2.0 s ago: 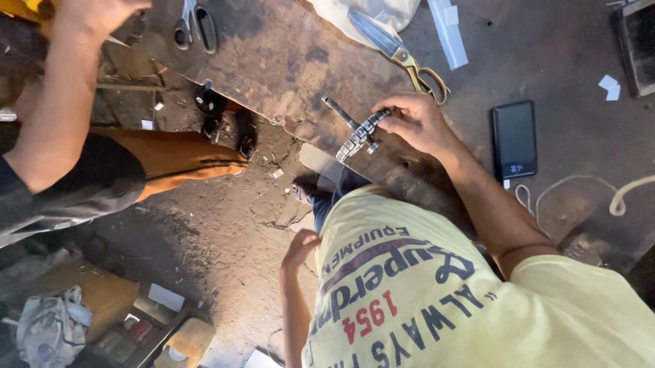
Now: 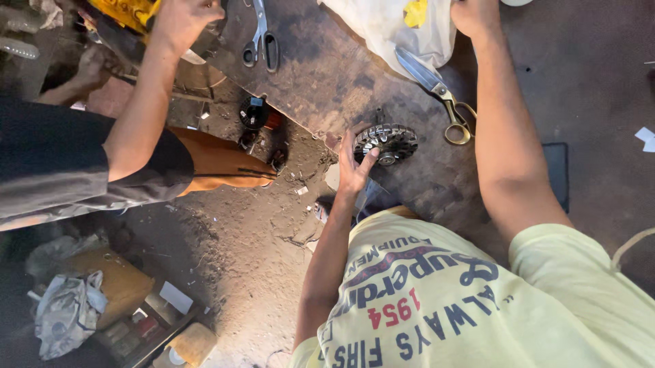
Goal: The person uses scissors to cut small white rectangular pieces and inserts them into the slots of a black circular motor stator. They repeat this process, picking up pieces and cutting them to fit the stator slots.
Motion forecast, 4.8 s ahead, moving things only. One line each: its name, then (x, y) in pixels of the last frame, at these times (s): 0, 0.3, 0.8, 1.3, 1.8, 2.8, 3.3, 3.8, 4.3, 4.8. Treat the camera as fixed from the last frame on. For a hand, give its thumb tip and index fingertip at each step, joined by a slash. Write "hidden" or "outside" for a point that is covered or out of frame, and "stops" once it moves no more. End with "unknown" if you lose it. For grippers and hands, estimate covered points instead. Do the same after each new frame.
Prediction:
black circular motor stator: (386, 144) (386, 140) (383, 140) (377, 138) (367, 138) (382, 140) stops
large gold-handled scissors: (441, 91) (441, 91) (441, 91) (441, 91) (441, 91) (449, 86) (419, 133) (402, 158) (407, 162) (434, 128)
bunch of small white pieces: hidden (481, 56) (473, 87) (487, 92) stops
small white rectangular piece: hidden hidden hidden (465, 87) (392, 128) (358, 121) (356, 120) (358, 136) (364, 140) (370, 143)
left hand: (378, 150)/(369, 127) (376, 147)/(367, 122) (363, 145)/(359, 121) (345, 142)/(345, 115) (341, 145)/(331, 113) (358, 124)/(357, 117) (356, 124)/(353, 115) (357, 135)/(356, 130) (362, 139)/(362, 135) (365, 145)/(365, 141)

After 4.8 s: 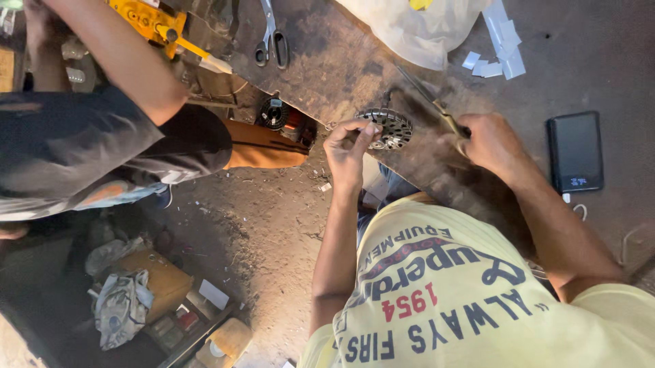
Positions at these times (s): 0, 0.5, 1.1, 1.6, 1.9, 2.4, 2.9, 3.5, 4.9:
black circular motor stator: (387, 129) (387, 129) (405, 133) (411, 145) (418, 139) (412, 138) (411, 129) (412, 126) (401, 129)
large gold-handled scissors: (439, 107) (468, 124) stops
small white rectangular piece: (377, 128) (415, 165) (420, 132) (416, 123) (427, 118) (420, 120) (417, 124) hidden hidden
left hand: (372, 131)/(371, 126) (412, 170)/(409, 158) (394, 125)/(397, 107) (404, 130)/(412, 112) (412, 129)/(417, 119) (406, 132)/(411, 126) (402, 130)/(394, 113) (400, 130)/(392, 113) (400, 125)/(380, 113)
right hand: (442, 146)/(456, 141) (418, 168)/(410, 152) (425, 144)/(423, 134) (420, 133)/(421, 125) (431, 128)/(435, 125) (427, 132)/(431, 130) (425, 130)/(431, 133) (421, 130)/(423, 128) unknown

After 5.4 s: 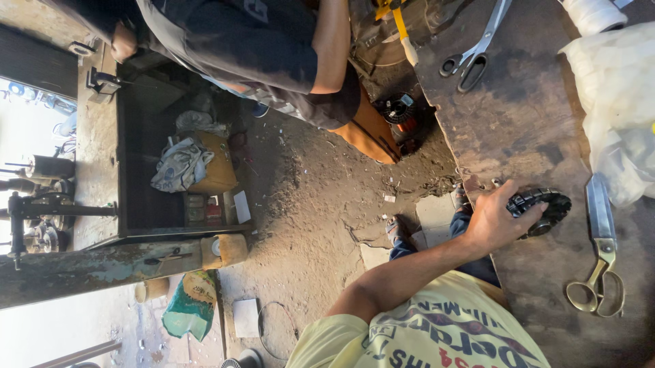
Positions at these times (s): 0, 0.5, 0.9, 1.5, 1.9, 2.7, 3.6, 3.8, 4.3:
black circular motor stator: (539, 212) (537, 220) (525, 209) stops
large gold-handled scissors: (605, 247) (605, 247) (605, 247) (603, 265) (595, 252) (534, 240) (564, 254) (632, 232) (633, 231)
small white rectangular piece: hidden hidden (550, 203) (496, 166) (493, 165) (520, 194) (533, 205) (517, 234) (554, 270)
left hand: (543, 207)/(532, 183) (552, 222)/(554, 192) (549, 206)/(551, 195) (487, 168)/(492, 163) (467, 167)/(486, 162) (511, 198)/(509, 190) (526, 203)/(530, 198) (521, 236)/(527, 230) (540, 264)/(556, 241)

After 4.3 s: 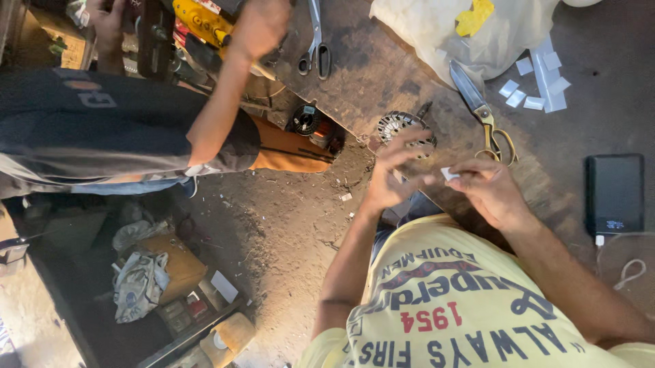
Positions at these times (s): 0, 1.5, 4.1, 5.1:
black circular motor stator: (405, 134) (407, 145) (391, 153) (395, 159)
small white rectangular piece: (449, 175) (408, 126) hidden hidden
left hand: (429, 177)/(427, 153) (397, 133)/(403, 122) (387, 151)/(375, 141) (397, 147)/(382, 130)
right hand: (454, 183)/(452, 169) (415, 125)/(416, 126) (507, 120)/(512, 111) (410, 138)/(407, 133)

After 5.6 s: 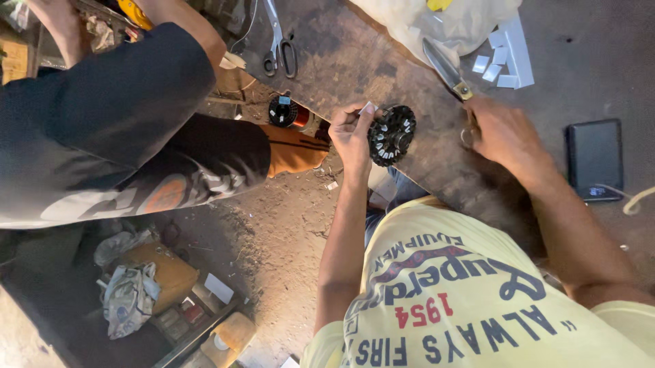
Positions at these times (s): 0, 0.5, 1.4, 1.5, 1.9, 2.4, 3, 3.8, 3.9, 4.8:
black circular motor stator: (391, 135) (391, 135) (391, 135) (391, 135) (391, 135) (400, 139) (398, 137) (406, 124) (411, 126) (371, 151)
large gold-handled scissors: (463, 91) (425, 138) (429, 134) (430, 131) (457, 88) (444, 88) stops
small white rectangular piece: (368, 108) (375, 104) (391, 104) (394, 109) (408, 119) (417, 111) (398, 114) hidden hidden hidden
left hand: (370, 107)/(367, 103) (376, 106)/(372, 98) (386, 110)/(386, 106) (388, 109)/(388, 105) (408, 120)/(407, 115) (391, 123)/(388, 105) (385, 128)/(392, 117) (392, 124)/(387, 107) (398, 126)/(393, 113) (366, 154)/(350, 144)
right hand: (472, 135)/(470, 106) (441, 177)/(457, 159) (436, 166)/(461, 154) (438, 163)/(455, 154) (467, 129)/(474, 106) (418, 125)/(418, 112) (400, 120)/(403, 116) (400, 123)/(406, 125) (408, 129)/(412, 129) (466, 80)/(473, 62)

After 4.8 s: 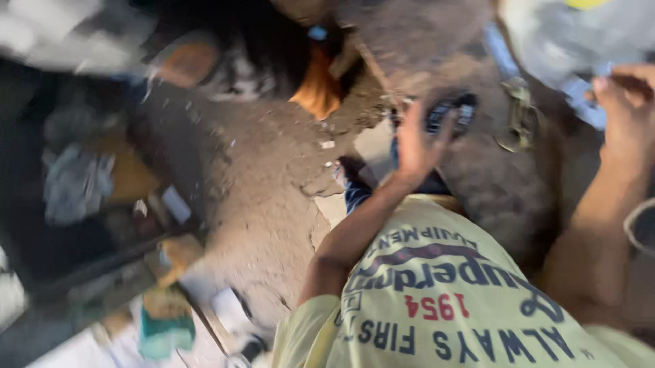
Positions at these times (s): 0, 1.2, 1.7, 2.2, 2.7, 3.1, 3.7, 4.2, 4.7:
black circular motor stator: (450, 116) (464, 108) (464, 108) (464, 108) (464, 108) (464, 108) (464, 108) (467, 105) (479, 104)
large gold-handled scissors: (515, 87) (549, 80) (535, 117) (503, 116) (503, 117) (498, 116) (578, 86) stops
small white rectangular piece: (604, 70) (476, 75) (470, 67) (470, 72) (475, 72) (475, 73) (490, 79) (506, 95) (491, 91)
left hand: (453, 116)/(441, 97) (472, 79)/(472, 66) (467, 71)/(468, 58) (467, 76)/(467, 67) (469, 77)/(471, 67) (472, 73)/(472, 63) (479, 71)/(482, 65) (470, 86)/(472, 76) (470, 93)/(487, 84)
right hand: (599, 89)/(619, 73) (544, 103)/(553, 81) (527, 134)/(530, 146) (485, 162)/(515, 159) (486, 165)/(516, 164) (489, 162)/(503, 159) (487, 111)/(509, 88) (499, 105)/(509, 93) (489, 100)/(495, 91)

